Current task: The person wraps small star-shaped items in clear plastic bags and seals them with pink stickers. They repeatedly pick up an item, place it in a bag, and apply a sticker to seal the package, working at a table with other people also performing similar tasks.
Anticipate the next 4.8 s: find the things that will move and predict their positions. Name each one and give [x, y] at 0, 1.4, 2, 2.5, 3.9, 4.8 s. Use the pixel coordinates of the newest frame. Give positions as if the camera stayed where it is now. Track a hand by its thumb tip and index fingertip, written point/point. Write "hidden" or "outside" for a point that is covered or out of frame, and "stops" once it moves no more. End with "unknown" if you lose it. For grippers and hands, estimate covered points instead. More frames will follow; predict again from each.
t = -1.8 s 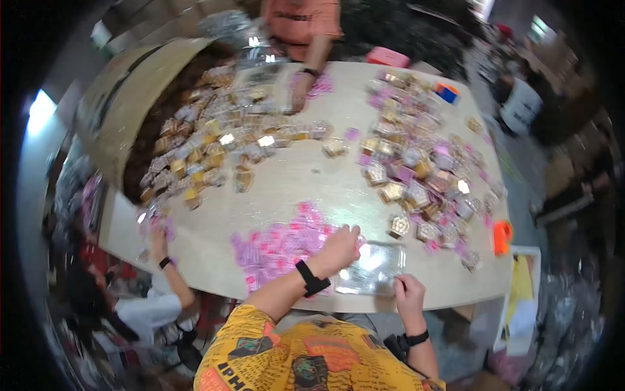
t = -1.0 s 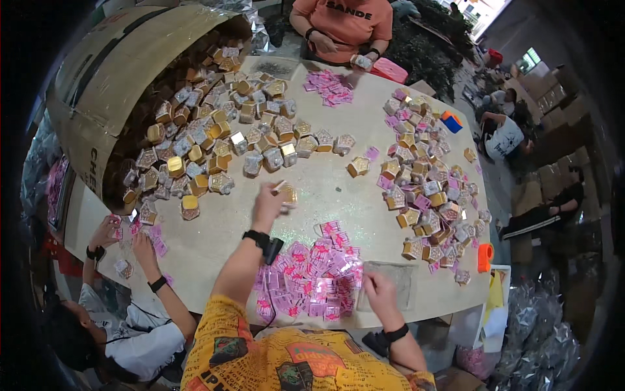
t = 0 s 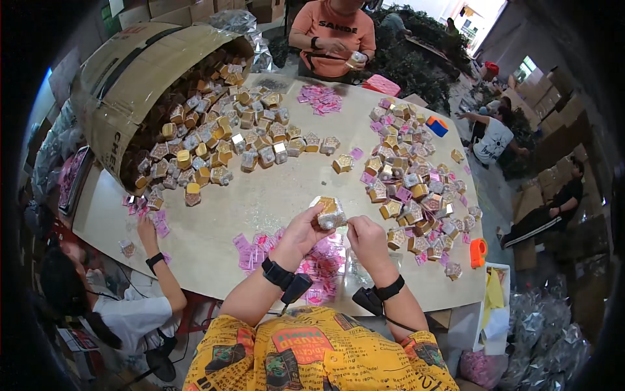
gold and clear pentagonal box: [329, 214] [332, 220] [346, 228] [351, 248] hidden hidden
left hand: [319, 204]/[327, 205] [323, 212]/[327, 210] [328, 218]/[329, 216] [328, 228]/[337, 228] [306, 250]/[307, 252] [345, 258]/[344, 257]
right hand: [350, 228]/[351, 224] [356, 228]/[353, 233] [352, 236]/[353, 234] [351, 260]/[350, 259] [374, 265]/[373, 261] [520, 272]/[529, 271]

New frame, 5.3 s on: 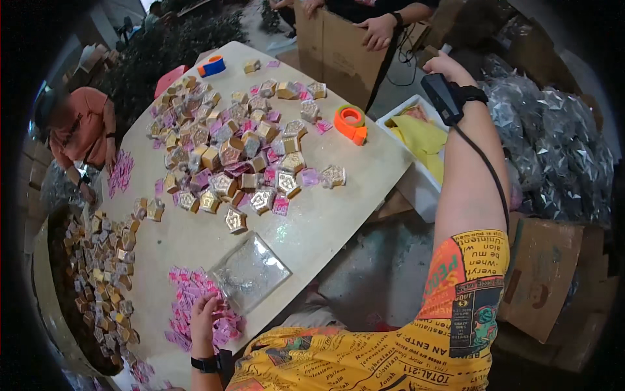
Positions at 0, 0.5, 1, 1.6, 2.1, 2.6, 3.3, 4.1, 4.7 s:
left hand: [212, 298]/[215, 295] [223, 288]/[225, 282] [215, 293]/[223, 301] [201, 211]/[175, 160] [279, 183]/[262, 152] [357, 85]/[310, 35] [180, 297]/[179, 283] [241, 298]/[220, 235] [221, 323]/[216, 306]
right hand: [424, 64]/[424, 58] [332, 145]/[338, 134] [271, 113]/[272, 124] [244, 131]/[245, 91] [286, 148]/[299, 116] [407, 30]/[433, 21] [202, 233]/[201, 210] [355, 72]/[369, 30] [265, 286]/[257, 280]

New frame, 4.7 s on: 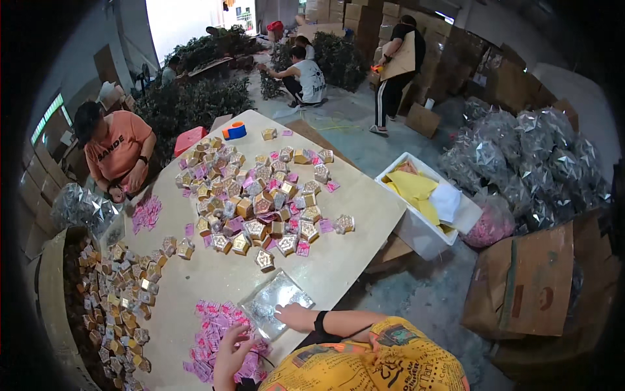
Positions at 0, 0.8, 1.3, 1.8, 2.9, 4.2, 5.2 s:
small pink tag: hidden hidden hidden hidden [272, 307] hidden [186, 341]
left hand: [254, 343]/[248, 329] [256, 357]/[249, 343] [251, 355]/[244, 343] [253, 349]/[249, 341] [266, 308]/[270, 311] [171, 357]/[165, 350] [187, 357]/[186, 350]
right hand: [288, 320]/[281, 315] [275, 310]/[274, 309] [281, 304]/[281, 304] [277, 302]/[279, 301] [271, 307]/[270, 306] [188, 302]/[191, 303] [193, 345]/[196, 347]

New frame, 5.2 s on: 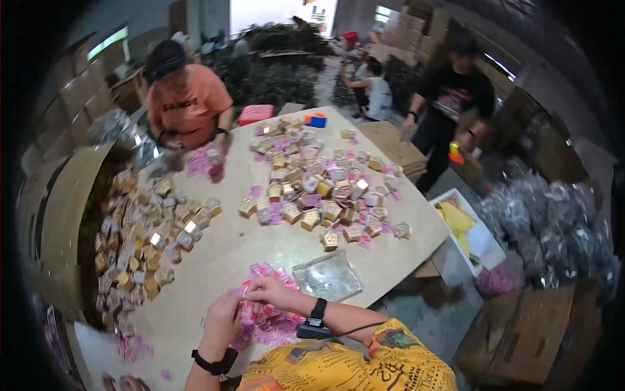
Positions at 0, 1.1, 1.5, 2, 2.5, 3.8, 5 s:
gold and clear pentagonal box: [188, 235] [188, 235] [186, 229] [216, 236] [224, 248] [228, 257] [228, 259]
small pink tag: [244, 289] [256, 251] [275, 271] [247, 255] hidden hidden hidden
left hand: [241, 306]/[244, 297] [228, 248]/[226, 247] [198, 238]/[195, 232] [209, 242]/[219, 240] [214, 243]/[231, 241] [218, 249]/[234, 249] [221, 251]/[231, 253]
right hand: [248, 295]/[250, 299] [262, 264]/[259, 259] [280, 275]/[277, 272] [251, 253]/[251, 255] [246, 252]/[247, 252] [247, 264]/[251, 263] [249, 264]/[252, 262]

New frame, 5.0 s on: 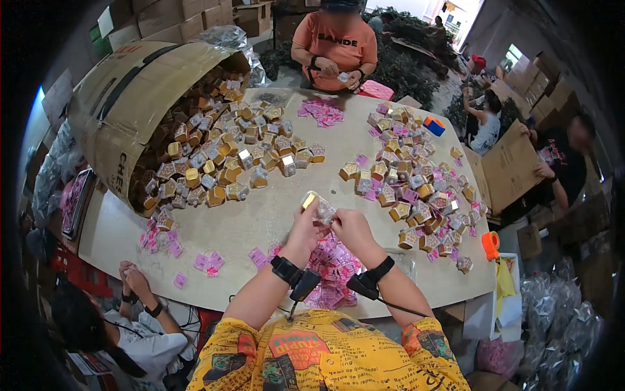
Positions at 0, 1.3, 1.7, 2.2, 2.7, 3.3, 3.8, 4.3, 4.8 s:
left hand: [313, 198]/[318, 204] [311, 231]/[313, 232] [290, 233]/[288, 227] [316, 235]/[315, 235] [328, 234]/[323, 236] [330, 232]/[334, 234] [324, 229]/[327, 224] [324, 243]/[324, 237] [320, 240]/[318, 238]
right hand: [334, 222]/[337, 222] [378, 268]/[381, 262] [375, 269]/[375, 267] [387, 275]/[385, 275] [387, 266]/[386, 267] [348, 236]/[350, 236] [343, 231]/[343, 230] [335, 240]/[336, 240] [329, 241]/[327, 241]

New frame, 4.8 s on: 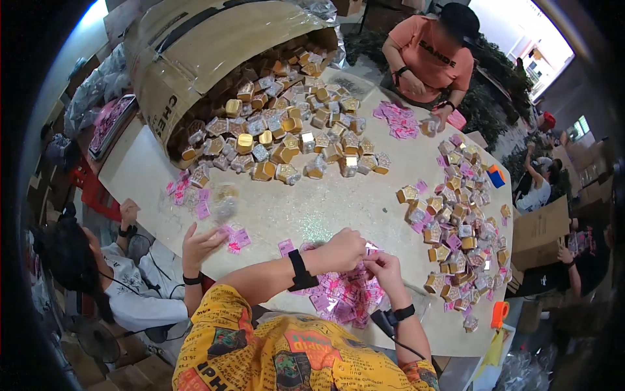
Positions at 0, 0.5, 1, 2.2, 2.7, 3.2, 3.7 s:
gold and clear pentagonal box: [287, 174] [287, 174] [305, 191] [345, 251] [348, 261] [350, 266] [350, 256]
left hand: [359, 259]/[357, 256] [310, 196]/[312, 186] [302, 202]/[299, 183] [333, 257]/[347, 230] [339, 266]/[355, 241] [342, 278]/[357, 252] [342, 267]/[356, 247]

